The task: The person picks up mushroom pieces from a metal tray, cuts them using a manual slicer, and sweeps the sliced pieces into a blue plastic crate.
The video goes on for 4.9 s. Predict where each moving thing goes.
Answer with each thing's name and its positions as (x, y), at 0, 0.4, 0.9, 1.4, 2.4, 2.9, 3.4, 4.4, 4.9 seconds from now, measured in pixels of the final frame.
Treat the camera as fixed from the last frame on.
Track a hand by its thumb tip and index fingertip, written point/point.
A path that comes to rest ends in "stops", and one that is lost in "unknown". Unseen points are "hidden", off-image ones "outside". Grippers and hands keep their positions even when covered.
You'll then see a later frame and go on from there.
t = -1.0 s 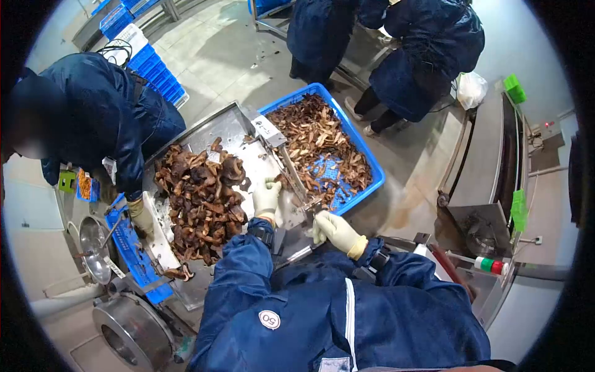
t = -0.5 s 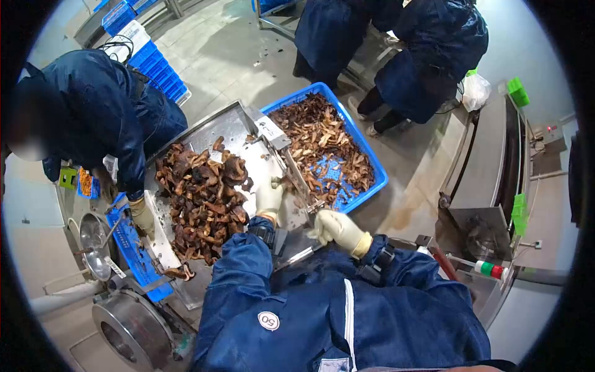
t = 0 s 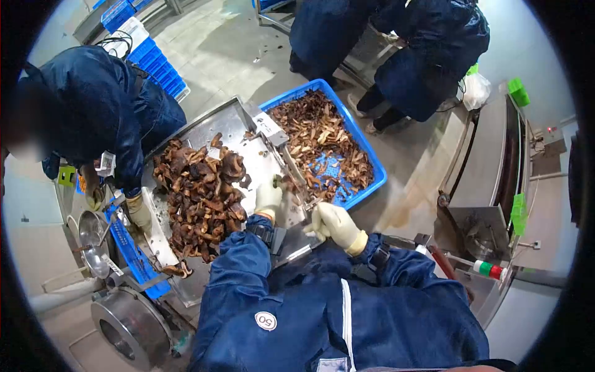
metal slicer blade with handle: (297, 178) (296, 180) (297, 180) (298, 178) (297, 183) (286, 189) (284, 191) (289, 190) (289, 196)
left hand: (285, 185)/(279, 181) (285, 185)/(280, 178) (286, 185)/(280, 181) (284, 185)/(280, 180) (289, 185)/(285, 181) (258, 240)/(256, 230) (215, 259)/(201, 253) (217, 263)/(209, 261) (212, 261)/(205, 258)
right hand: (319, 208)/(317, 225) (319, 217)/(316, 232) (319, 213)/(317, 228) (317, 205)/(318, 224) (317, 226)/(317, 237) (317, 226)/(317, 238) (321, 220)/(318, 233) (321, 224)/(315, 237) (320, 225)/(314, 239)

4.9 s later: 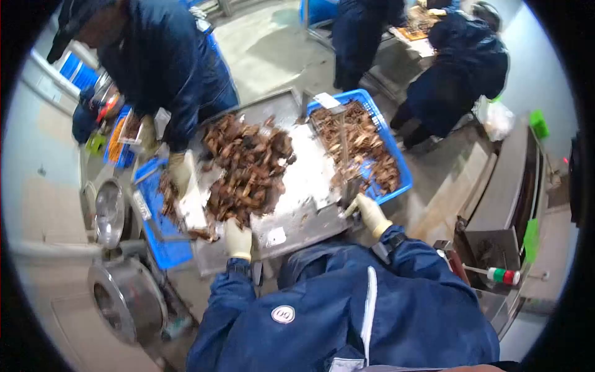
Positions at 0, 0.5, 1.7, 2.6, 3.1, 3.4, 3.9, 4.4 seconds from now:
metal slicer blade with handle: (333, 168) (332, 167) (345, 158) (337, 161) (338, 164) (341, 156) (339, 160) (338, 163)
brown mushroom piece: hidden (252, 210) (324, 165) stops
left hand: (244, 228)/(238, 223) (254, 216)/(251, 204) (323, 168)/(321, 162) (329, 169)/(325, 167) stops

